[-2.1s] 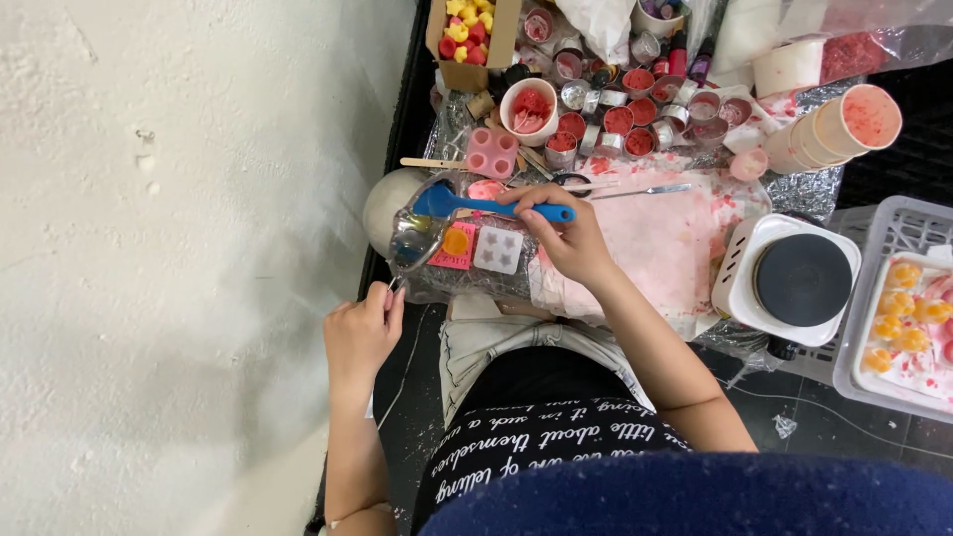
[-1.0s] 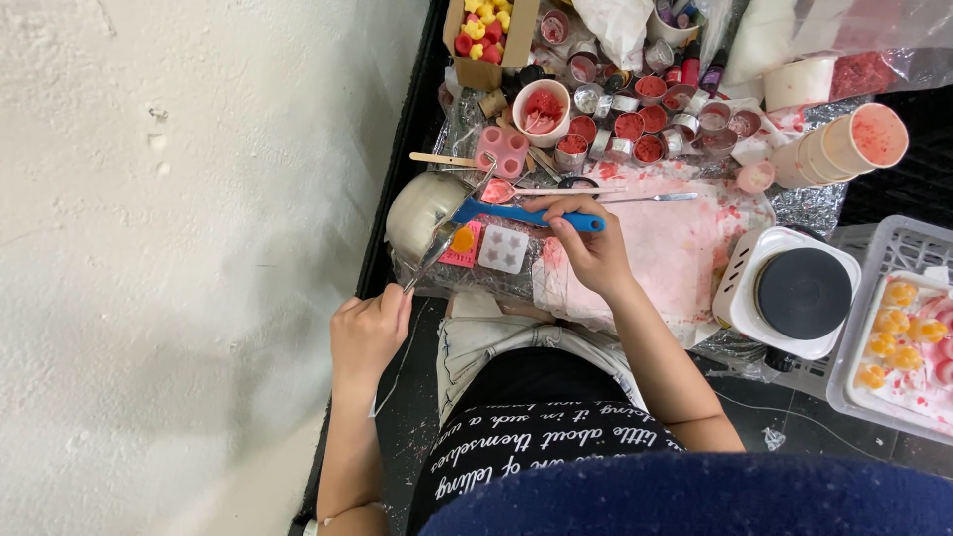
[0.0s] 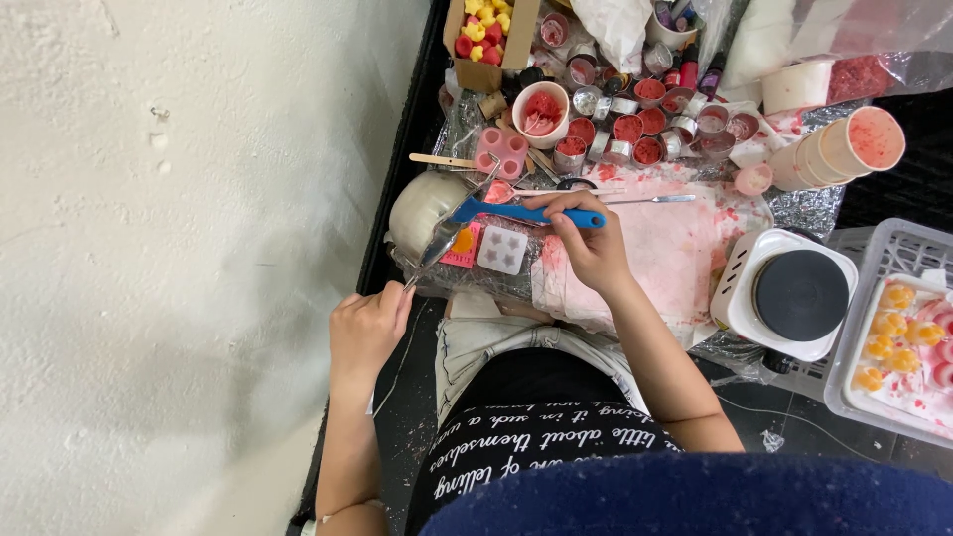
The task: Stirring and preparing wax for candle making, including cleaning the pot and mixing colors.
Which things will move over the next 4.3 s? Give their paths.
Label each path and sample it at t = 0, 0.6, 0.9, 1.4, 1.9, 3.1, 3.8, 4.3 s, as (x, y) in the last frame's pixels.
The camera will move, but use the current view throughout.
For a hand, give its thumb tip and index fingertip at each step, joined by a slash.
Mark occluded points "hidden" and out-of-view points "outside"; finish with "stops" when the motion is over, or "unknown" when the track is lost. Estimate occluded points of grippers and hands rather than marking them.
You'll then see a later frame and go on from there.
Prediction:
steel melting pot with wire handle: (432, 217) (424, 216) (396, 213) (387, 216) (395, 221) (401, 222) (408, 218) (444, 227)
blue silicone spatula: (527, 214) (517, 209) (493, 202) (481, 204) (496, 208) (506, 209) (520, 212) (536, 245)
left hand: (412, 288)/(392, 308) (406, 286)/(387, 303) (385, 284)/(364, 304) (377, 286)/(358, 307) (378, 290)/(362, 312) (381, 291)/(364, 314) (390, 289)/(370, 313) (399, 288)/(385, 313)
right hand: (554, 214)/(550, 214) (555, 209)/(549, 209) (530, 200)/(525, 201) (514, 202)/(509, 202) (524, 208)/(520, 207) (533, 207)/(529, 208) (550, 212)/(544, 211) (554, 267)/(550, 263)

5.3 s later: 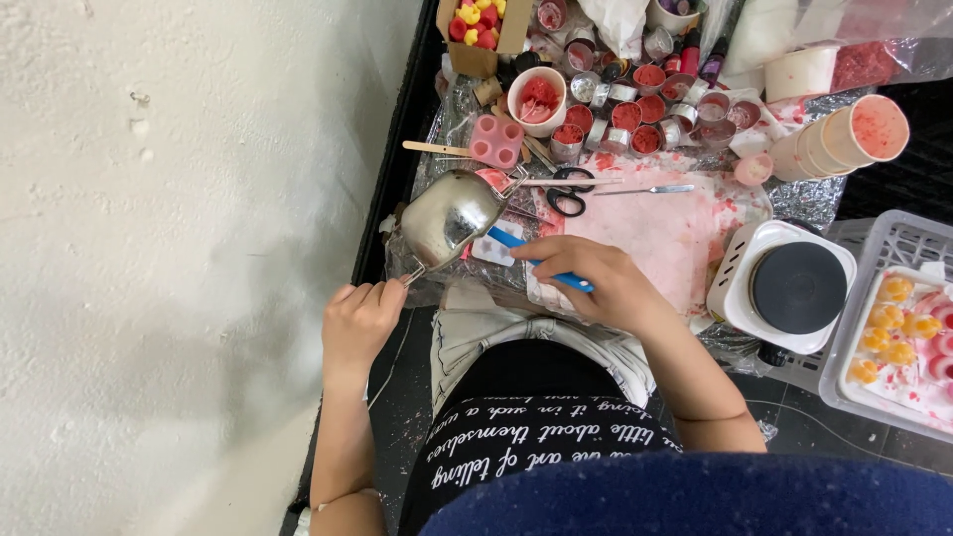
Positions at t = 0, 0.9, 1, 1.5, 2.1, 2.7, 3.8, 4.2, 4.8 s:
steel melting pot with wire handle: (451, 217) (445, 215) (443, 214) (433, 209) (408, 198) (476, 198) (626, 252) stops
blue silicone spatula: (529, 252) (517, 257) (526, 256) (546, 217) (534, 204) (615, 220) (674, 218) (657, 217) (704, 243)
left hand: (402, 276)/(387, 303) (400, 275)/(382, 305) (400, 276)/(382, 304) (398, 275)/(378, 297) (391, 272)/(368, 294) (450, 282)/(419, 292) (552, 302)/(540, 268) (552, 300)/(547, 271) (553, 300)/(548, 271)
right hand: (544, 281)/(544, 273) (545, 288)/(542, 275) (552, 282)/(549, 272) (567, 233)/(567, 224) (582, 216)/(574, 209) (692, 260)/(681, 246) (699, 207)/(700, 192) (684, 202)/(692, 181) (734, 236)/(744, 227)

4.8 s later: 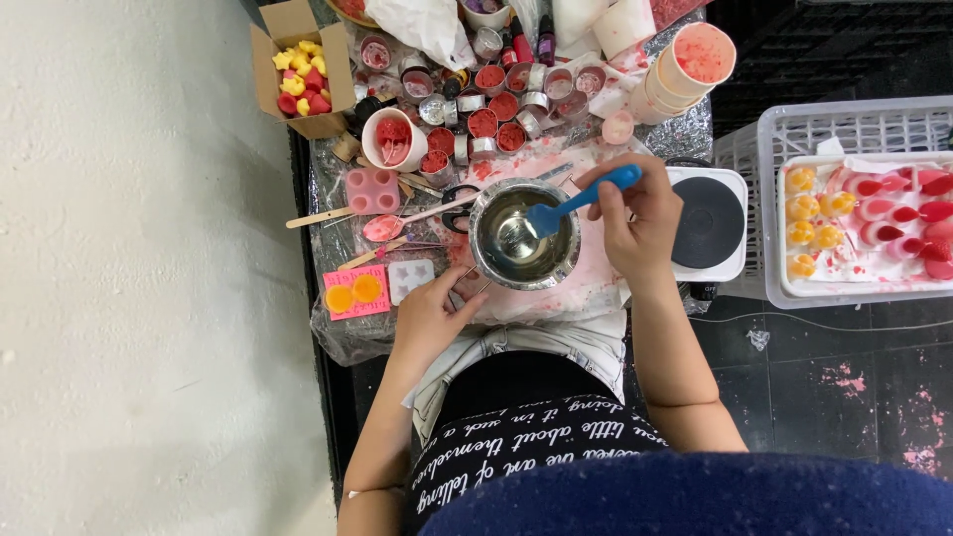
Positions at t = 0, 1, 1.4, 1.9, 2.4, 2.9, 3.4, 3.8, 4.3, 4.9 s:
steel melting pot with wire handle: (524, 234) (538, 244) (538, 239) (535, 231) (537, 230) (544, 232) (544, 232) (544, 232) (544, 232) (535, 231)
blue silicone spatula: (582, 198) (653, 248) (637, 259) (606, 209) (575, 198) (491, 231) (488, 231) (471, 235) (454, 231) (439, 240)
white paper tissue: (423, 28) (423, 28) (423, 28) (423, 28) (423, 28) (423, 28) (412, 11) (451, 56) (584, 180) (521, 223)
left hand: (484, 300)/(470, 273) (499, 306)/(475, 307) (501, 304)/(478, 305) (507, 306)/(484, 306) (496, 300)/(481, 273) (497, 238)/(491, 223) (484, 233)/(483, 219) (467, 237)/(474, 230) (449, 236)/(455, 227) (434, 242)/(437, 232)
right hand: (605, 180)/(610, 169) (700, 267)/(717, 250) (659, 283)/(687, 264) (639, 219)/(653, 206) (597, 192)/(598, 180) (503, 258)/(501, 212) (444, 57)/(448, 19) (480, 25)/(481, 17) (591, 153)/(573, 127) (542, 231)/(533, 217)

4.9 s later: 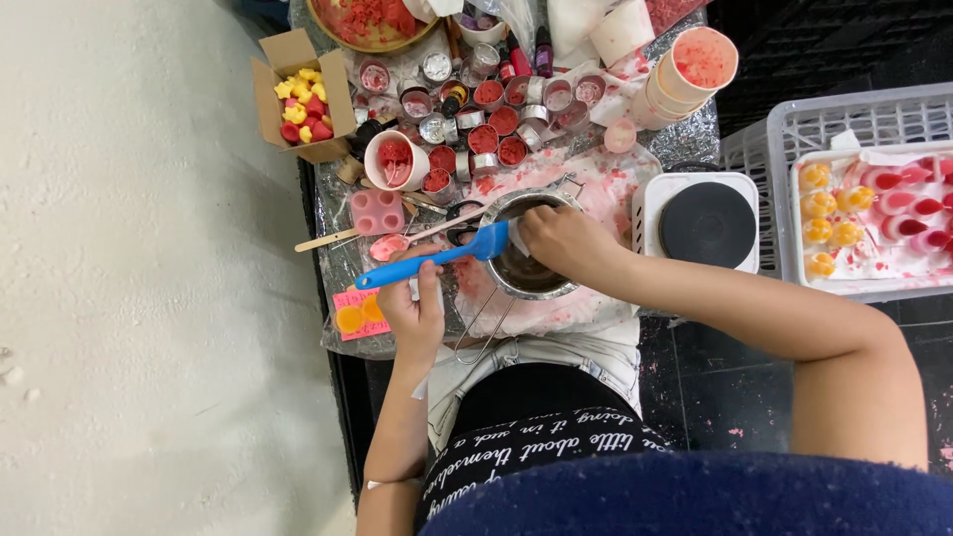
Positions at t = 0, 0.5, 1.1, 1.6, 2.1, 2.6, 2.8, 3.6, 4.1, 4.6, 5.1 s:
blue silicone spatula: (435, 259) (425, 264) (427, 261) (470, 249) (479, 239) (492, 232) (492, 232) (492, 232) (492, 230) (476, 248) (490, 239)
white paper tissue: (520, 235) (513, 241) (524, 239) (519, 281) (546, 236) (549, 229) (537, 233) (528, 210) (541, 225) (509, 241) (524, 254)
left hand: (431, 260)/(434, 250) (419, 263)/(422, 252) (424, 261)/(426, 252) (472, 250)/(470, 241) (469, 232)/(468, 224) (476, 264)/(441, 237) (522, 272)/(487, 224) (491, 246)/(510, 224) (471, 202)/(460, 190) (474, 254)/(467, 247) (495, 246)/(486, 236)
right hand: (541, 242)/(532, 228) (545, 246)/(520, 230) (543, 264)/(535, 252) (521, 296)/(535, 290) (542, 238)/(531, 224) (546, 202)/(524, 202) (542, 205)/(516, 202) (555, 233)/(540, 212) (561, 237)/(546, 216) (531, 255)/(528, 253) (534, 255)/(541, 256)

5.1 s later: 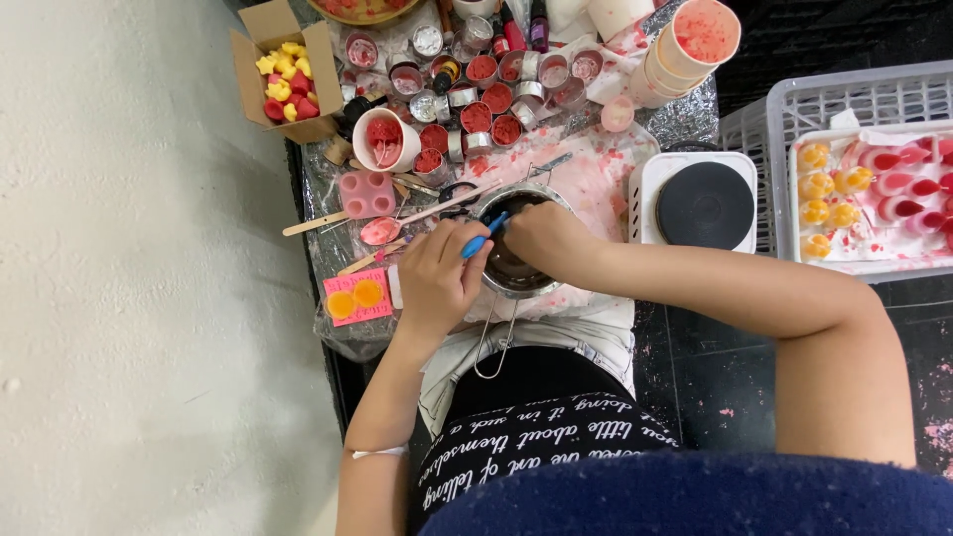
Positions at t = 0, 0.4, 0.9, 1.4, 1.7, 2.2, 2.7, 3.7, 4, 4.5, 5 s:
blue silicone spatula: (485, 234) (494, 228) (498, 229) (494, 224) (485, 221) (485, 224) (446, 242) (371, 249) (346, 239) (371, 214) (388, 227)
white paper tissue: (520, 247) (532, 259) (547, 273) (564, 285) (598, 245) (599, 187) (587, 181) (500, 248) stops
left hand: (490, 240)/(481, 231) (498, 235)/(489, 227) (501, 233)/(491, 226) (494, 227)/(486, 221) (481, 215)/(473, 213) (457, 201)/(450, 189) (430, 243)/(424, 234) (317, 269)/(323, 256) (279, 264)/(305, 247) (319, 215)/(346, 228) (368, 222)/(367, 232)
right hand: (531, 245)/(539, 247) (543, 249)/(548, 251) (557, 258)/(552, 260) (582, 270)/(554, 278) (626, 244)/(595, 234) (615, 197)/(612, 175) (605, 189)/(598, 164) (512, 260)/(501, 244) stops

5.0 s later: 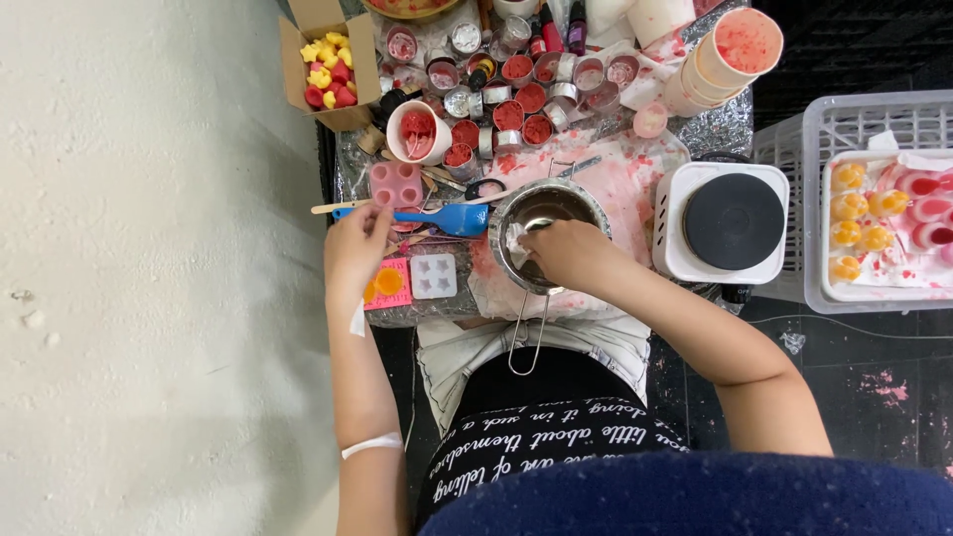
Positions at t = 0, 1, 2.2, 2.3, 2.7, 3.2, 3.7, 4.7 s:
white paper tissue: (518, 243) hidden (566, 238) (577, 235) (594, 206) (490, 41) (395, 55) (395, 55)
left hand: (391, 212)/(390, 223) (534, 299)/(519, 295) (523, 297)/(517, 285) (518, 296)/(510, 288) (499, 287)/(477, 261) (485, 269)/(463, 243) (461, 254)/(444, 234) (461, 195)/(455, 191)
right hand: (531, 256)/(525, 246) (572, 249)/(571, 243) (578, 258)/(563, 233) (588, 252)/(573, 228) (605, 224)/(592, 190) (500, 55)/(496, 37) (424, 58)/(419, 30) (566, 136)/(561, 140)

